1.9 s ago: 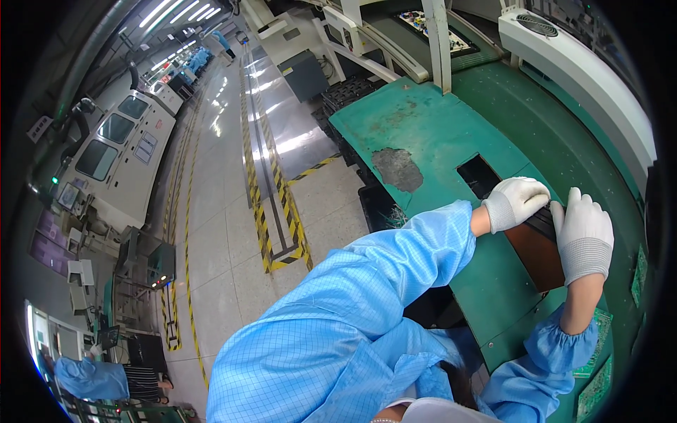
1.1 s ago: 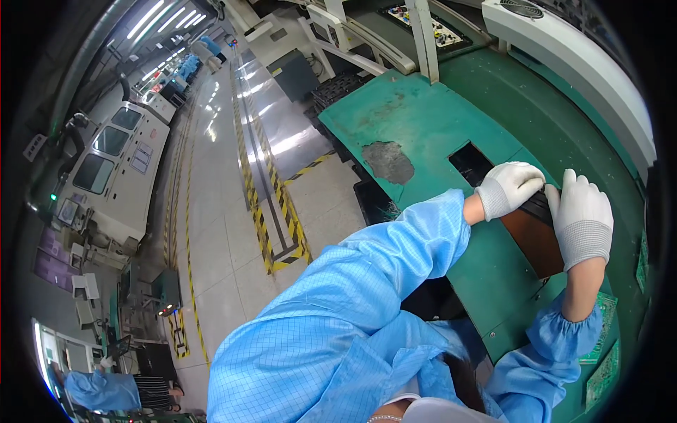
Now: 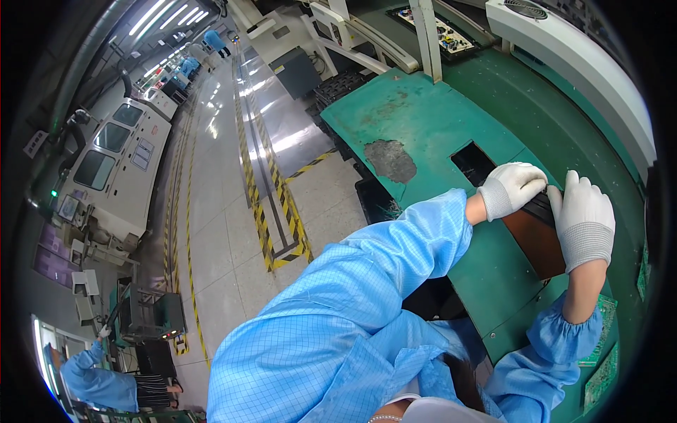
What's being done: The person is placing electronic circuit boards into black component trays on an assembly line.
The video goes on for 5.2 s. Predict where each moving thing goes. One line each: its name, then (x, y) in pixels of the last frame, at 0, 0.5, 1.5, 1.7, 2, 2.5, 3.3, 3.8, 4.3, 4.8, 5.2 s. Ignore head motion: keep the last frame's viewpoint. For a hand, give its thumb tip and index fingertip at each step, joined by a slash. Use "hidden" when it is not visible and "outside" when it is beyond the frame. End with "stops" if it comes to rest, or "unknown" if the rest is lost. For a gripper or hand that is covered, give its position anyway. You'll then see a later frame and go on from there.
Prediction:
black slotted carrier tray: (436, 32) (436, 32) (436, 32) (436, 32) (436, 32) (436, 32) (436, 32) (436, 32) (436, 32) (436, 32) (499, 69)
green and cream circuit board: (451, 40) (451, 40) (451, 40) (451, 40) (451, 40) (451, 40) (451, 40) (451, 40) (451, 40) (451, 40) (517, 83)
right hand: (556, 188)/(575, 194) (558, 190)/(576, 191) (558, 190)/(576, 191) (558, 190)/(576, 191) (558, 190)/(576, 190) (558, 189)/(575, 189) (554, 189)/(572, 192) (556, 188)/(575, 191) (563, 198)/(578, 185) (559, 200)/(575, 189) (561, 209)/(577, 194)

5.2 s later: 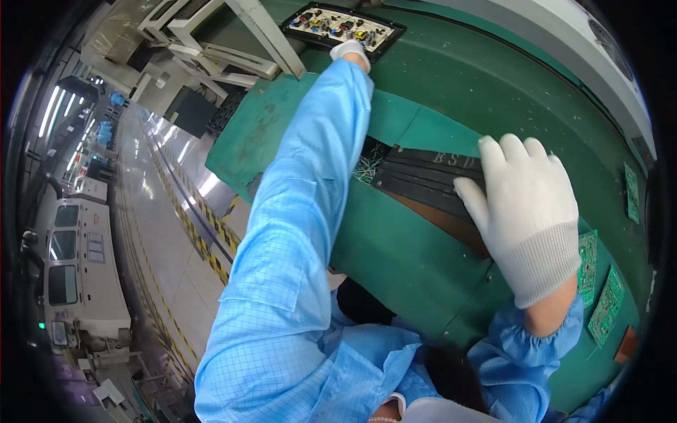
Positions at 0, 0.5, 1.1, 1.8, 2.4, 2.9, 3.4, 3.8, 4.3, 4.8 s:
black slotted carrier tray: (343, 29) (338, 35) (295, 146) (283, 156) (271, 170) (266, 172) (272, 169) (279, 164) (278, 162) (284, 158)
green and cream circuit board: (320, 22) (315, 25) (313, 134) (274, 175) (260, 195) (255, 193) (259, 193) (267, 186) (266, 184) (272, 183)
green and cream circuit board: (368, 34) (370, 39) (288, 127) (293, 123) (282, 136) (282, 137) (284, 134) (290, 131) (289, 127) (295, 123)
left hand: (348, 54)/(343, 54) (344, 37)/(344, 49) (256, 135)/(264, 142) (238, 173)/(236, 172) (242, 229)/(235, 215) (258, 233)/(251, 207) (219, 193)/(212, 180) (233, 179)/(226, 174) (257, 135)/(248, 131) (268, 94)/(265, 91)
right hand: (467, 185)/(487, 154) (476, 178)/(491, 143) (465, 164)/(485, 136) (471, 166)/(491, 139) (444, 175)/(455, 140) (290, 246)/(270, 216) (297, 205)/(289, 170) (301, 174)/(303, 146) (305, 178)/(302, 156) (312, 185)/(303, 158)

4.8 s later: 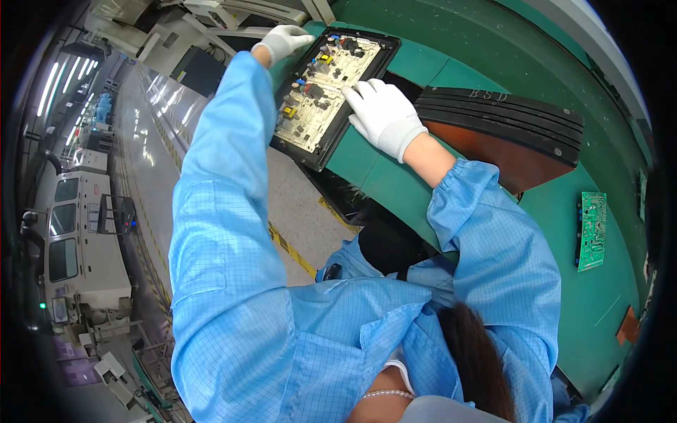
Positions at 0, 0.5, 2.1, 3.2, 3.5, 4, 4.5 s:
black slotted carrier tray: (329, 92) (335, 90) (327, 48) (310, 90) (307, 89) (317, 100) (317, 100)
green and cream circuit board: (312, 115) (315, 114) hidden (297, 108) (295, 105) (306, 107) (298, 107)
green and cream circuit board: (344, 62) (346, 62) (329, 41) (330, 63) (325, 61) (322, 65) (326, 61)
left hand: (314, 39)/(310, 37) (329, 32)/(321, 28) (397, 53)/(388, 38) (326, 148)/(315, 135) (324, 139)/(314, 128) (298, 103)/(292, 93) (291, 71)/(285, 65)
right hand: (354, 118)/(350, 92) (353, 117)/(349, 93) (356, 117)/(359, 96) (345, 123)/(348, 100) (342, 120)/(346, 95) (368, 70)/(375, 48) (475, 50)/(481, 15)

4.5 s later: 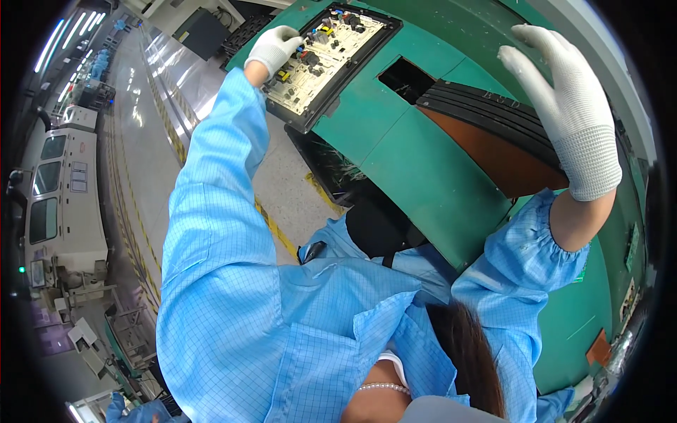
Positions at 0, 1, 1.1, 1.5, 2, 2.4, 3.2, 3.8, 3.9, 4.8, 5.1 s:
green and cream circuit board: (303, 79) (299, 56) (290, 49) (374, 90) (452, 71) (448, 69) (460, 142) outside outside (487, 100) (402, 29)
green and cream circuit board: (344, 36) outside outside (499, 71) (541, 104) (538, 95) (527, 179) (510, 183) (521, 164) (565, 148) (570, 103)
left hand: (302, 41)/(296, 36) (314, 14)/(299, 6) outside (391, 43)/(399, 16) outside (359, 105)/(372, 102) (377, 189)/(388, 180) (348, 61)/(346, 25) (364, 34)/(376, 8) (459, 103)/(477, 83) (405, 78)/(413, 49)
right hand: (509, 57)/(520, 27) (517, 69)/(530, 43) (521, 71)/(535, 47) (483, 62)/outside (550, 74)/(557, 58) (544, 60)/(556, 53) (525, 197)/(525, 162) (487, 218)/(499, 175) (496, 228)/(499, 196) (521, 251)/(517, 231) (582, 227)/(583, 196)

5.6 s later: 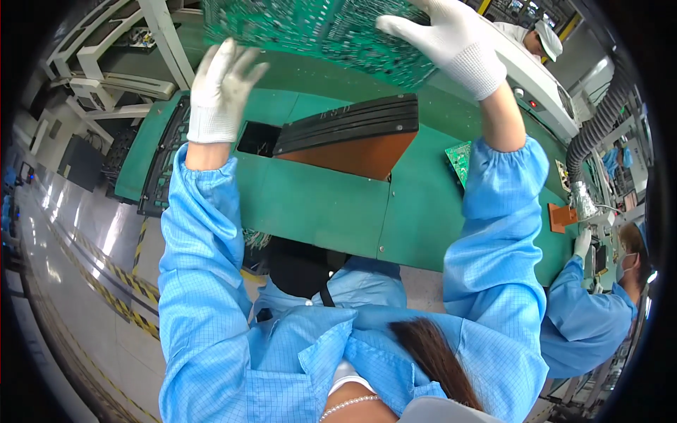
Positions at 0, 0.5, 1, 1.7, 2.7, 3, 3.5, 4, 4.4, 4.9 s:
green and cream circuit board: (270, 19) (308, 53) (301, 85) (299, 81) (340, 59) (340, 59) (340, 59) (361, 58) (372, 61) (388, 62)
green and cream circuit board: (381, 44) (383, 51) (423, 75) (406, 73) (406, 73) (434, 80) (455, 87) stops
left hand: (229, 45)/(237, 31) (302, 48)/(290, 42) (281, 78)/(286, 77) (282, 75)/(286, 73) (287, 75)/(299, 80) (290, 78)/(301, 81) (302, 77)/(306, 82) stops
right hand: (386, 23)/(398, 5) (385, 46)/(395, 35) (430, 62)/(439, 71) (329, 78)/(330, 92) (395, 86)/(405, 85) (442, 103)/(441, 102) (392, 86)/(382, 67) (365, 72)/(351, 62) (368, 62)/(369, 57) (378, 73)/(377, 67)

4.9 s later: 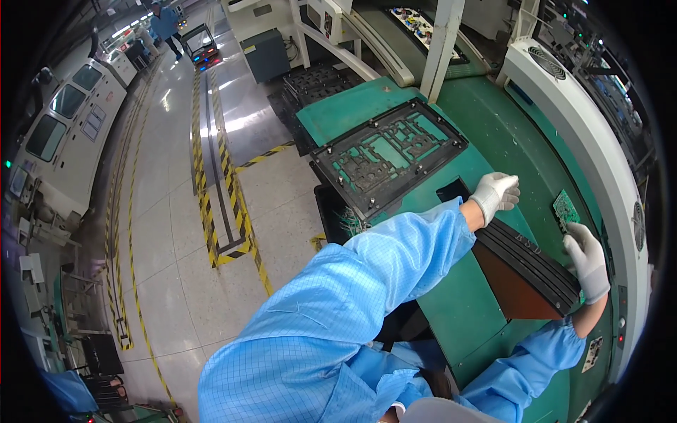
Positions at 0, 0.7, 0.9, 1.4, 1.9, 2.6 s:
left hand: (515, 176)/(513, 183) (513, 172)/(513, 176) (516, 142)/(518, 143) (316, 177)/(304, 167) (341, 183)/(339, 191) (354, 180)/(355, 191)
right hand: (565, 238)/(566, 227) (550, 255)/(553, 247) (550, 250)/(552, 244) (550, 243)/(554, 240) (552, 244)/(554, 242) (559, 243)/(559, 242)

